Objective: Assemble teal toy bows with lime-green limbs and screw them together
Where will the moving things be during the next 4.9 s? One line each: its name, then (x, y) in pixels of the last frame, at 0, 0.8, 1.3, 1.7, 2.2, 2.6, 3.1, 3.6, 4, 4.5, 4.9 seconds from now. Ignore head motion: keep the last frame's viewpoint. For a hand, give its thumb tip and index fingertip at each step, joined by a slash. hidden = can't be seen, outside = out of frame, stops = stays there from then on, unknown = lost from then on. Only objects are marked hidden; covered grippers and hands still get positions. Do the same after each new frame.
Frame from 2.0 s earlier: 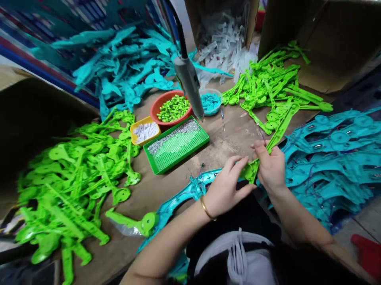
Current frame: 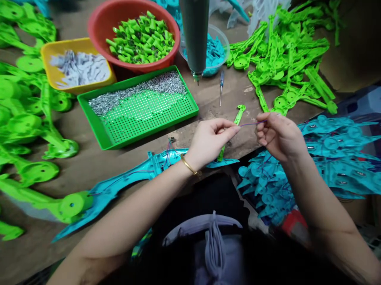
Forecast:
thin red and blue wire: (248, 123) (240, 121) (236, 118) (235, 123) (232, 131) (229, 133) stops
left hand: (240, 129)/(238, 132) (234, 129)/(235, 132) (232, 133)/(231, 134) (231, 134)/(230, 136) (227, 134)/(233, 130) (227, 141)/(230, 132) (220, 137)/(224, 137) (224, 141)/(227, 141) (227, 141)/(225, 143) (225, 139)/(225, 140) (225, 139)/(224, 141)
right hand: (267, 113)/(259, 119) (243, 116)/(244, 117) (237, 117)/(239, 120) (241, 128)/(235, 121) (242, 132)/(238, 123) (231, 136)/(226, 135) (231, 139)/(226, 134) (232, 135)/(226, 132) (232, 137)/(228, 136) (231, 139)/(226, 137) (231, 141)/(226, 138)

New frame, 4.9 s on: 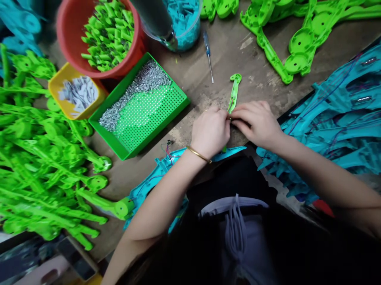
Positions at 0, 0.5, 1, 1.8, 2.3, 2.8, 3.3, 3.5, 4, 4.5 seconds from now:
lime-green limb half: (230, 109) (227, 114) (226, 112) (226, 114) (228, 113) (227, 112) (227, 114) stops
thin red and blue wire: (229, 116) (226, 123) (225, 123) (225, 125) (226, 121) (227, 120) (226, 123) stops
left hand: (227, 121)/(228, 124) (220, 127)/(225, 126) (222, 129)/(225, 129) (221, 131)/(224, 132) (222, 134)/(225, 134) (222, 134)/(227, 126) (221, 133)/(225, 127) (221, 132)/(224, 131) stops
right hand: (235, 122)/(228, 119) (230, 123)/(230, 123) (227, 120)/(228, 121) (231, 125)/(229, 126) (230, 117)/(226, 115) (231, 117)/(227, 114) (230, 125)/(227, 120) (228, 128)/(225, 127) (226, 126)/(227, 128) (228, 133)/(222, 130)

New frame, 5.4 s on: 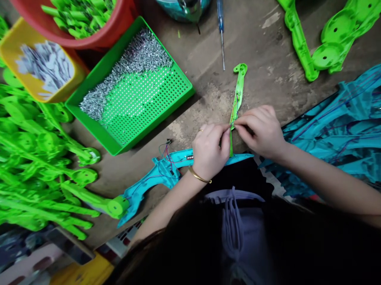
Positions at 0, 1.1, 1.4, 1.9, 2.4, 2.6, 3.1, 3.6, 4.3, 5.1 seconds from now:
thin red and blue wire: (232, 125) (232, 125) (231, 123) (233, 124) (234, 117) (235, 114) (234, 114) (233, 115) stops
left hand: (229, 131)/(231, 131) (229, 131)/(230, 131) (228, 132)/(230, 131) (228, 132)/(230, 132) (231, 131)/(232, 128) (236, 130)/(235, 123) stops
right hand: (236, 126)/(235, 126) (236, 128)/(235, 127) (234, 126)/(234, 128) (240, 124)/(236, 123) (238, 112)/(232, 110) (238, 112)/(232, 110) (240, 116)/(233, 113) (242, 119)/(232, 113) (237, 118)/(234, 117) (239, 120)/(234, 120)

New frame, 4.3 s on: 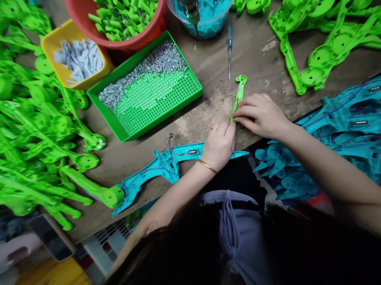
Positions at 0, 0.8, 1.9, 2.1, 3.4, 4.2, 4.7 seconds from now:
teal toy bow body: (166, 162) (166, 162) (166, 162) (166, 162) (165, 165) (163, 166) (154, 169)
lime-green limb half: (235, 109) (235, 109) (234, 109) (234, 110) (230, 116) (227, 118) (227, 115)
thin red and blue wire: (233, 118) (232, 118) (233, 116) (233, 114) (222, 133) (216, 138) (203, 146)
left hand: (234, 131)/(235, 124) (234, 130)/(235, 123) (232, 129)/(234, 123) (232, 135)/(233, 123) (212, 145)/(213, 146) (199, 154)/(205, 149) (188, 152)/(198, 150)
right hand: (236, 119)/(234, 118) (238, 120)/(234, 120) (239, 115)/(232, 112) (242, 111)/(234, 109) (228, 132)/(229, 132) (224, 134)/(226, 132) (210, 151)/(209, 145)

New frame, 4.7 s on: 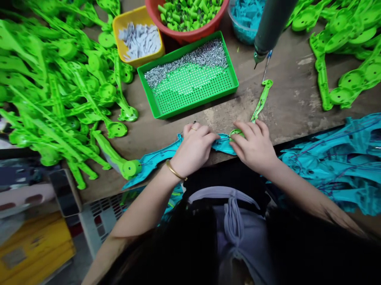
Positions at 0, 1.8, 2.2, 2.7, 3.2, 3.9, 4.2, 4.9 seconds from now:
lime-green limb half: (256, 113) (248, 108) stops
thin red and blue wire: (227, 137) (231, 130) (231, 130) (231, 130) hidden hidden hidden hidden
left hand: (213, 139)/(220, 140) (219, 154)/(217, 144) (221, 149)/(218, 138) (224, 148)/(220, 135) (241, 155)/(237, 135) (249, 149)/(241, 130) stops
right hand: (232, 143)/(231, 138) outside outside unknown

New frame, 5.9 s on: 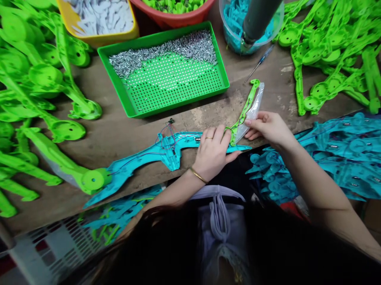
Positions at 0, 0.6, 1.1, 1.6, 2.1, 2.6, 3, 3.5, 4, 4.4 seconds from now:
lime-green limb half: (243, 113) (244, 111) (252, 113) (254, 112) (254, 114) (254, 115) (257, 113) (258, 114) (256, 115) (259, 114)
lime-green limb cover: hidden hidden hidden hidden hidden hidden hidden hidden outside (292, 79)
left hand: (239, 150)/(230, 132) (238, 151)/(239, 134) stops
right hand: (242, 122)/(246, 124) (251, 97)/(257, 97) (260, 89)/(262, 88) (307, 48)/(318, 42) outside/(368, 30) (363, 59)/(357, 56) (339, 48)/(334, 33) (367, 31)/(353, 30) outside outside

